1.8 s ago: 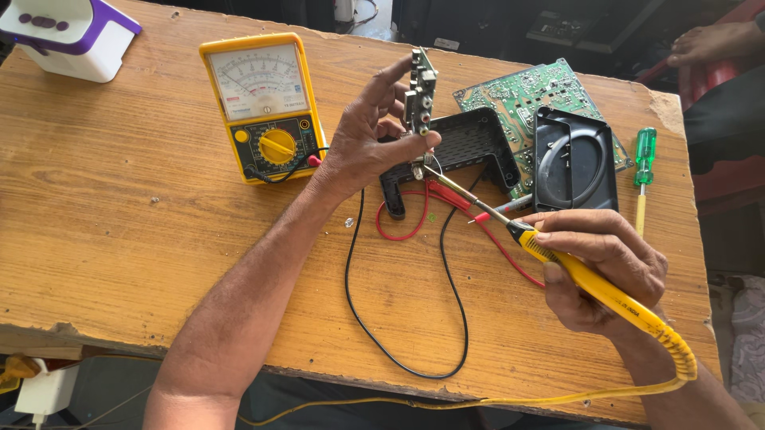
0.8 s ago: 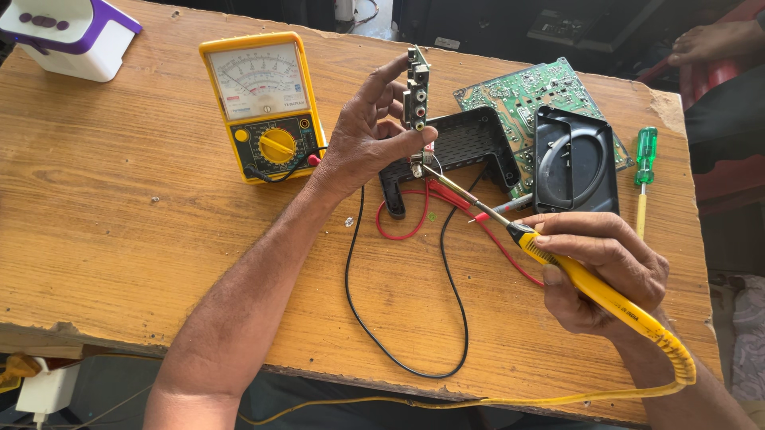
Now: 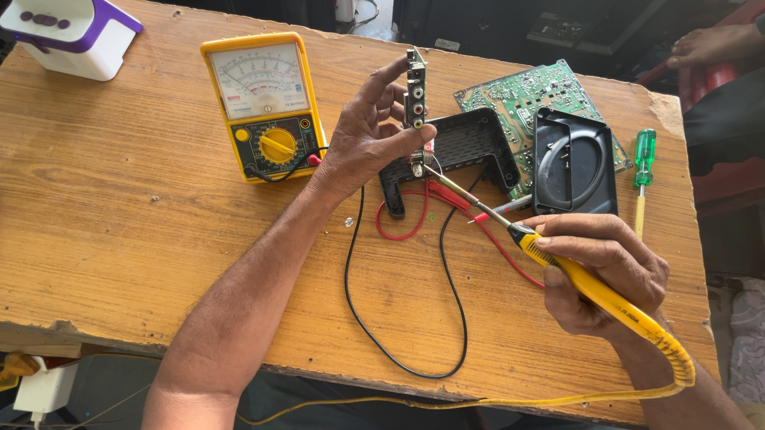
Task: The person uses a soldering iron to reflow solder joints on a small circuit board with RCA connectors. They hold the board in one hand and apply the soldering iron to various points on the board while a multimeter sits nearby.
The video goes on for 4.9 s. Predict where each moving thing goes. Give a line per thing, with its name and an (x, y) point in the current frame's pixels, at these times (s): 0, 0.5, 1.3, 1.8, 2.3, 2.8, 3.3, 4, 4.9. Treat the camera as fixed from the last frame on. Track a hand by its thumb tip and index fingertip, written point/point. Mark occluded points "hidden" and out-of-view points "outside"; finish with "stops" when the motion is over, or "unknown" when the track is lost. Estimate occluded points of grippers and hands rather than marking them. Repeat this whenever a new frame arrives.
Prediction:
small green circuit board with RCA connectors: (416, 109) (409, 110) (407, 110) (404, 101) (403, 98) (404, 98) (404, 96) (403, 97) (418, 116)
yellow soldering iron: (552, 257) (551, 259) (560, 259) (540, 266) (536, 270) (538, 269) (537, 268) (537, 269) (523, 270)
left hand: (427, 134)/(409, 60) (423, 130)/(401, 59) (422, 125)/(399, 61) (416, 110)/(399, 74) (412, 101)/(404, 88) (412, 102)/(405, 93) (413, 101)/(406, 94) (411, 96)/(415, 101) (415, 94)/(414, 116)
right hand: (542, 262)/(544, 244) (542, 256)/(543, 245) (553, 254)/(554, 244) (534, 259)/(536, 247) (529, 265)/(533, 253) (533, 270)/(535, 255) (535, 272)/(536, 255) (532, 269)/(535, 255) (512, 273)/(517, 261)

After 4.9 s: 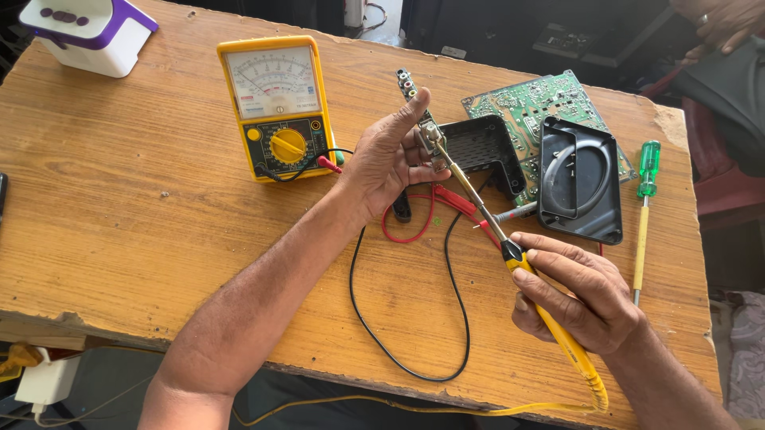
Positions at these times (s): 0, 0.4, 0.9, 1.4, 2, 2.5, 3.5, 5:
yellow soldering iron: (526, 276) (526, 275) (525, 275) (521, 274) (522, 275) (525, 273) (522, 274) (580, 209)
left hand: (423, 99)/(421, 121) (423, 99)/(424, 122) (423, 99)/(426, 123) (421, 98)/(426, 123) (421, 98)/(426, 123) (420, 97)/(424, 122) (421, 98)/(426, 123) (421, 103)/(399, 74)
right hand: (515, 278)/(520, 267) (514, 279)/(517, 270) (509, 282)/(513, 269) (510, 283)/(511, 273) (508, 282)/(510, 272) (509, 281)/(513, 268) (508, 282)/(512, 270) (569, 230)/(568, 207)

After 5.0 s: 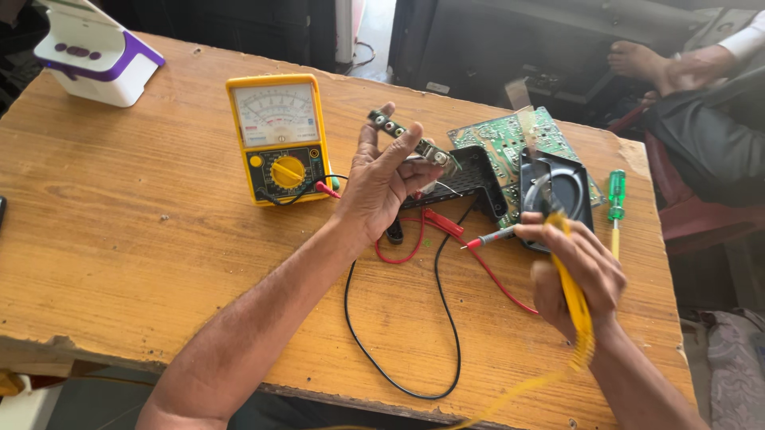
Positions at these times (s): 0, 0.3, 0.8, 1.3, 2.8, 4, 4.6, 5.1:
small green circuit board with RCA connectors: (417, 145) (424, 152) (450, 172) (459, 204) (405, 205) (412, 219) stops
yellow soldering iron: (558, 229) (527, 164) (510, 144) (499, 148) (603, 261) (603, 219) stops
left hand: (411, 133)/(390, 107) (419, 141)/(400, 132) (437, 157)/(431, 163) (461, 187)/(478, 185) (414, 177)/(432, 173) (425, 195)/(439, 197) stops
right hand: (549, 250)/(547, 228) (486, 193)/(501, 165) (482, 169)/(493, 145) (482, 169)/(477, 156) (648, 260)/(606, 256) (656, 197)/(610, 224) stops

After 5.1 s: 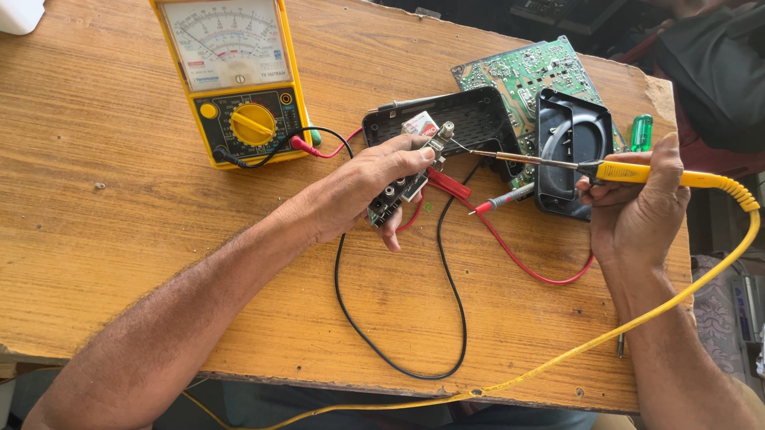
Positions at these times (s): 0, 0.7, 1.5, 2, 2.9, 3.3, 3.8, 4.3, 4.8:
yellow soldering iron: (616, 172) (614, 172) (620, 218) (583, 239) (568, 245) (554, 247) (549, 247) (549, 246) (540, 241)
left hand: (421, 152)/(439, 154) (420, 152)/(437, 158) (416, 151)/(436, 182) (420, 142)/(441, 184) (423, 143)/(437, 182) (422, 142)/(433, 172) (420, 142)/(436, 151) (420, 142)/(436, 152) (415, 136)/(431, 158)
right hand: (676, 148)/(617, 176) (675, 148)/(617, 174) (700, 228)/(636, 226) (616, 264)/(598, 223) (589, 269)/(580, 234) (558, 263)/(567, 236) (551, 261)/(561, 238) (549, 260)/(560, 236) (537, 259)/(549, 238)

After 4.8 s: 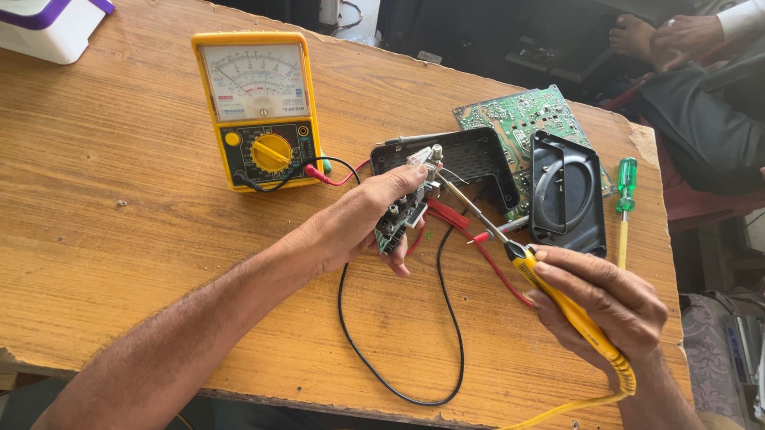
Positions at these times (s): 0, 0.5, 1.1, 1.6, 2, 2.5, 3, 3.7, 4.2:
yellow soldering iron: (534, 271) (542, 265) (544, 265) (544, 264) (545, 265) (546, 265) stops
right hand: (531, 289)/(542, 269) (537, 284)/(550, 270) (541, 284)/(553, 270) (544, 283)/(555, 270) (546, 286)/(557, 274) (548, 286)/(562, 273) (550, 287)/(560, 275) (552, 288)/(562, 275) (554, 285)/(566, 272)

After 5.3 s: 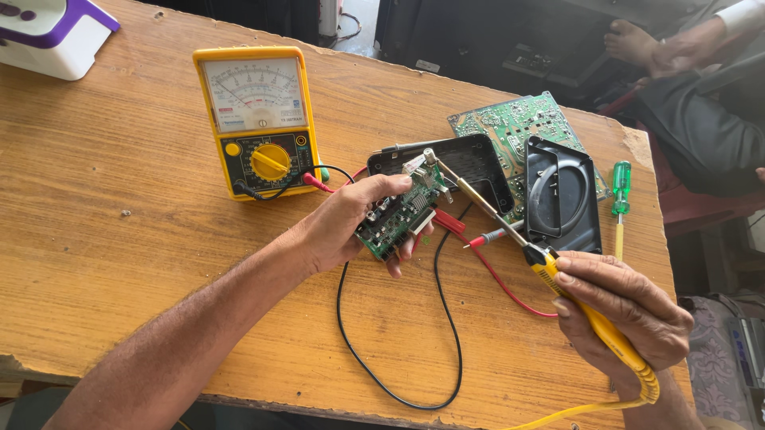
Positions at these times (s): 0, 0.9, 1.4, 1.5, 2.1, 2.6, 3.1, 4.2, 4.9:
small green circuit board with RCA connectors: (400, 209) (399, 209) (398, 209) (398, 209) (398, 212) (400, 218) (400, 220) (410, 208) (421, 214)
yellow soldering iron: (549, 271) (550, 276) (551, 276) (551, 275) (550, 276) (547, 277) (542, 279) (620, 243) (601, 234)
left hand: (403, 180)/(429, 206) (399, 178)/(431, 208) (399, 179)/(431, 211) (400, 178)/(431, 211) (396, 179)/(430, 209) (391, 176)/(443, 214) (391, 178)/(447, 215) (413, 196)/(421, 205) (433, 210)/(440, 188)
right hand: (554, 290)/(564, 276) (557, 298)/(568, 280) (559, 295)/(571, 278) (560, 294)/(572, 277) (558, 294)/(568, 279) (555, 296)/(564, 281) (548, 299)/(558, 282) (674, 226)/(631, 243) (649, 215)/(611, 230)

